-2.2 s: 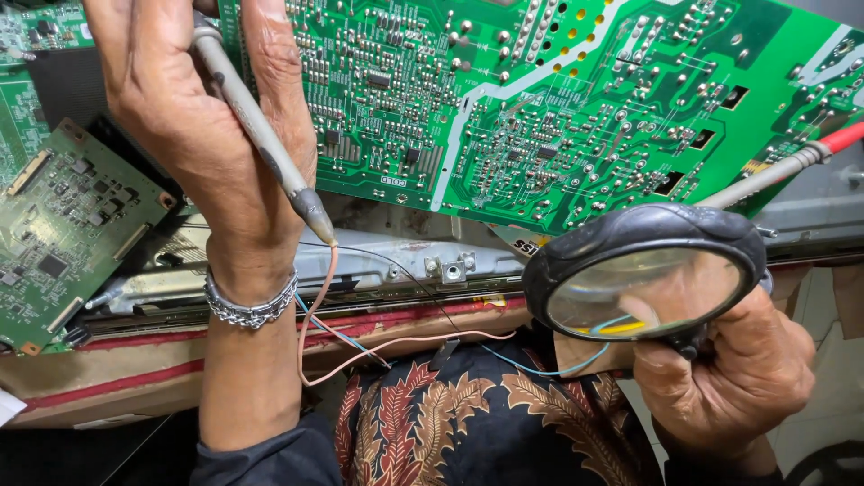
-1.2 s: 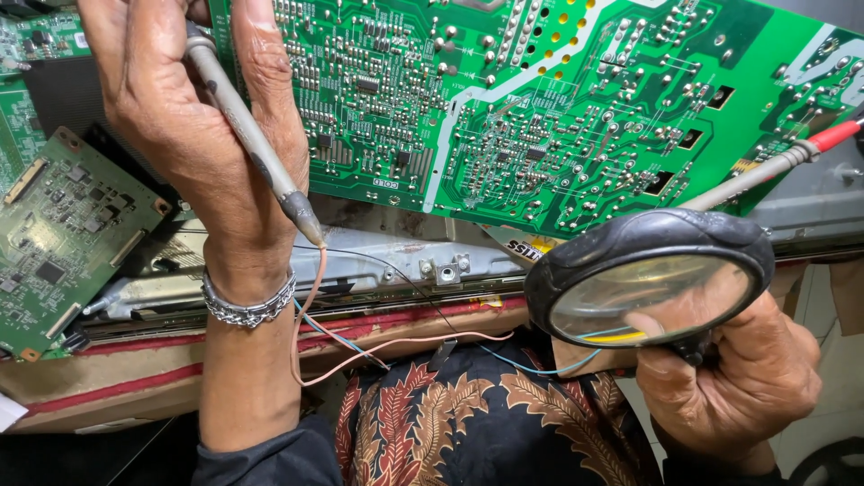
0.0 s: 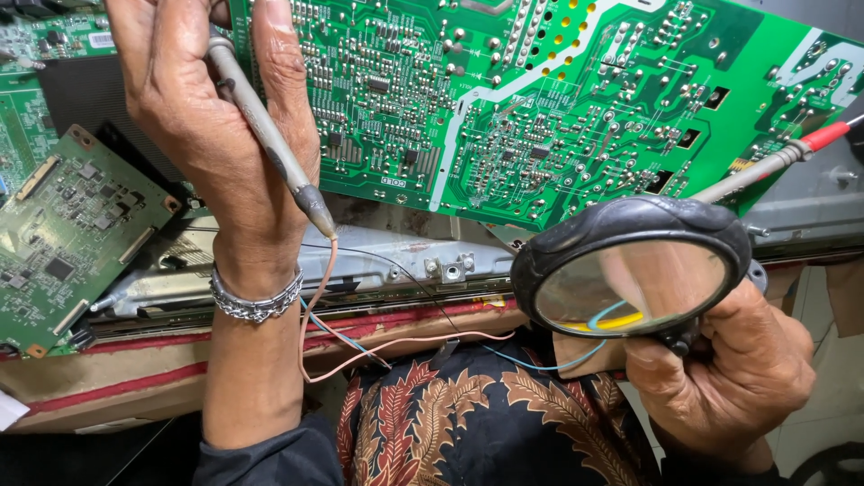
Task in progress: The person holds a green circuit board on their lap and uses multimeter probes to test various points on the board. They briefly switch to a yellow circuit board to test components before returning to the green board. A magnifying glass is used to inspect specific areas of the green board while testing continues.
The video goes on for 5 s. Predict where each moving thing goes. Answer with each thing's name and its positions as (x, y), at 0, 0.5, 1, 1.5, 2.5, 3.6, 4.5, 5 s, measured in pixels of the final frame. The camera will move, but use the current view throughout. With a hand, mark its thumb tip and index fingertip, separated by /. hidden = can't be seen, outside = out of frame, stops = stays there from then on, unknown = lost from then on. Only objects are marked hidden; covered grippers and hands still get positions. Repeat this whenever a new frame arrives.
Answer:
black magnifying glass: (632, 269) (607, 265) (606, 263) (614, 272) (625, 280) stops
gray probe with black tip and pink wire: (273, 136) (272, 137) (275, 138) (277, 136) (278, 129) (284, 117) stops
left hand: outside outside (269, 4)/outside (269, 10)/(243, 7) (275, 10)/(232, 40) (275, 0)/(236, 61) (275, 8)/(238, 59) (270, 5)/(244, 53)
right hand: (644, 342)/(675, 291) (623, 347)/(654, 301) (622, 349)/(653, 304) (627, 351)/(656, 313) (630, 353)/(657, 310) (610, 359)/(634, 293) (612, 354)/(647, 293) (618, 354)/(649, 306)

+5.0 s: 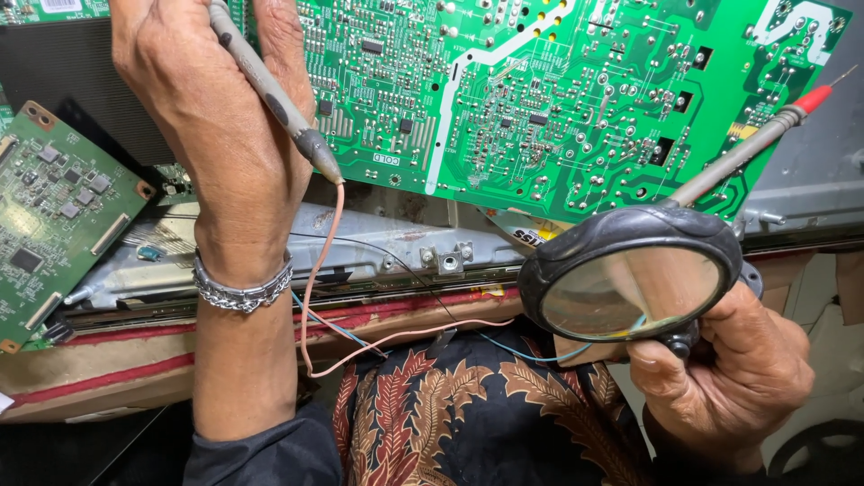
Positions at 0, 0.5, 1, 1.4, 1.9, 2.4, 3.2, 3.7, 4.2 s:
large green circuit board with white stripe: (528, 74) (536, 70) (543, 64) (542, 55) (542, 49) (543, 28) (514, 27) (524, 18) (511, 42)
black magnifying glass: (630, 274) (643, 267) (646, 260) (630, 239) (642, 228) (655, 215) (673, 173) (710, 156) (566, 215)
gray probe with black tip and pink wire: (274, 92) (271, 92) (268, 93) (265, 98) (266, 100) (264, 100) (264, 106) (262, 103) (271, 111)
left hand: outside/(233, 21) outside outside outside outside outside outside outside outside
right hand: (644, 348)/(667, 300) (659, 343)/(677, 294) (667, 334)/(684, 289) (657, 313)/(679, 286) (670, 301)/(692, 281) (697, 275)/(715, 261) (688, 242)/(718, 226) (728, 223)/(762, 237) (595, 283)/(636, 252)

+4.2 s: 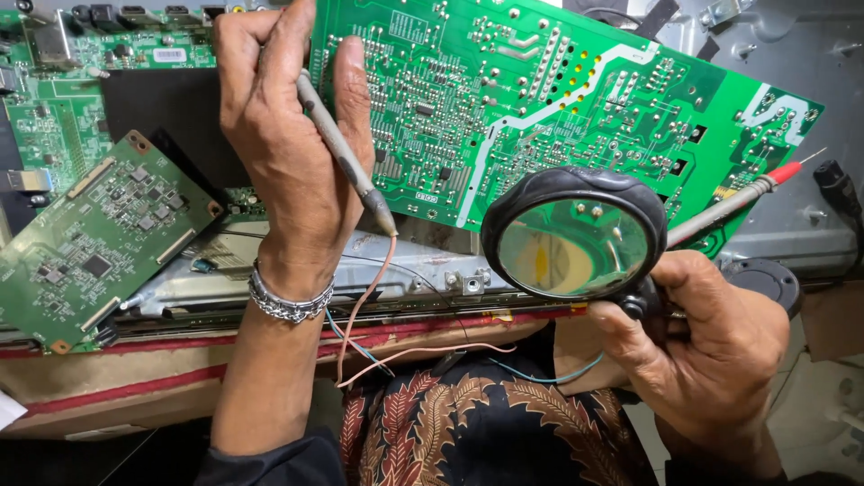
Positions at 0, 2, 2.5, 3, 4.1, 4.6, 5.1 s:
large green circuit board with white stripe: (553, 127) (559, 183) (559, 183) (559, 183) (538, 218) (535, 205) (528, 202)
black magnifying glass: (574, 236) outside outside outside hidden hidden hidden
gray probe with black tip and pink wire: (344, 154) (218, 415) (211, 416) (244, 305) (324, 293) (329, 311) (331, 309)
gray probe with red tip and blue wire: (729, 207) (729, 207) (729, 207) (729, 207) (734, 253) stops
left hand: (349, 34)/outside (190, 313)/(210, 269) (191, 316)/(217, 267) (234, 209)/(271, 132) (287, 217)/(268, 158) (295, 229)/(274, 165) (293, 225)/(276, 166)

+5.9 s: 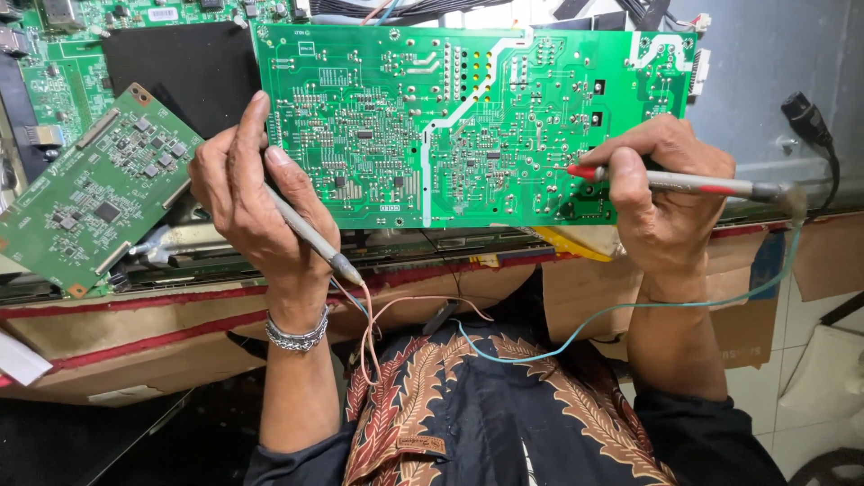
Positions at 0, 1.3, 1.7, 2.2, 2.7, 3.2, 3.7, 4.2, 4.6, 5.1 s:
gray probe with black tip and pink wire: (308, 232) (310, 237) (309, 237) (312, 245) (363, 201) (367, 200) (377, 202) (381, 201) (390, 206) (343, 215)
gray probe with red tip and blue wire: (678, 182) (629, 211) (625, 210) (722, 200) (692, 156) (687, 159) (561, 215) (574, 213) (762, 177) (716, 145)
left hand: (266, 151)/(262, 99) (266, 154)/(267, 104) (264, 154)/(269, 104) (264, 157)/(267, 110) (428, 126)/(433, 122) (433, 142)/(431, 122) (448, 151)/(444, 137) (450, 152)/(444, 138) (458, 151)/(457, 130) (408, 135)/(411, 111)
right hand: (617, 148)/(583, 170) (562, 181)/(542, 192) (560, 177)/(539, 186) (658, 189)/(608, 205) (632, 119)/(642, 90) (641, 119)/(639, 95) (498, 184)/(492, 180) (499, 190)/(495, 189) (760, 115)/(743, 79) (669, 105)/(700, 61)

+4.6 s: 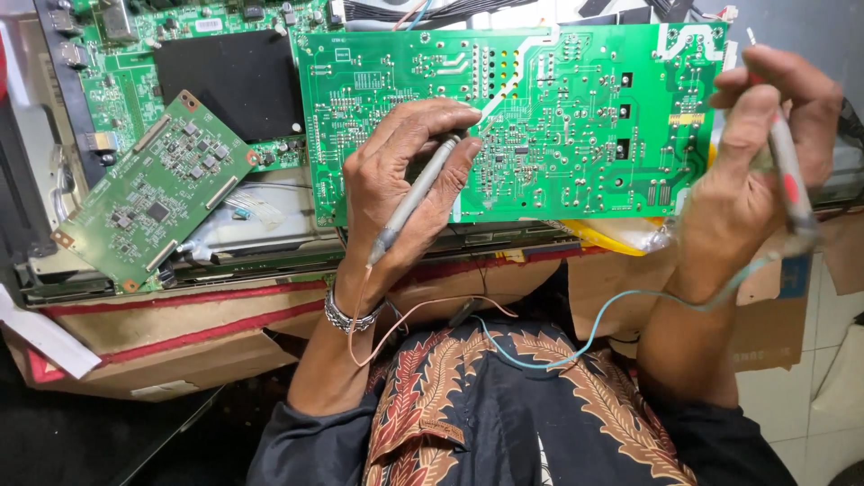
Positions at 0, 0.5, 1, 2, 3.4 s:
gray probe with black tip and pink wire: (414, 197) (371, 206) (333, 205) (356, 206) (423, 210)
gray probe with red tip and blue wire: (784, 155) (729, 131) (727, 136) (726, 136) (615, 178)
left hand: (480, 143)/(479, 122) (432, 127)/(434, 105) (355, 116)/(369, 97) (382, 128)/(380, 103) (475, 164)/(473, 110)
right hand: (780, 96)/(762, 63) (687, 92)/(718, 49) (684, 97)/(717, 48) (679, 94)/(711, 47) (582, 157)/(588, 117)

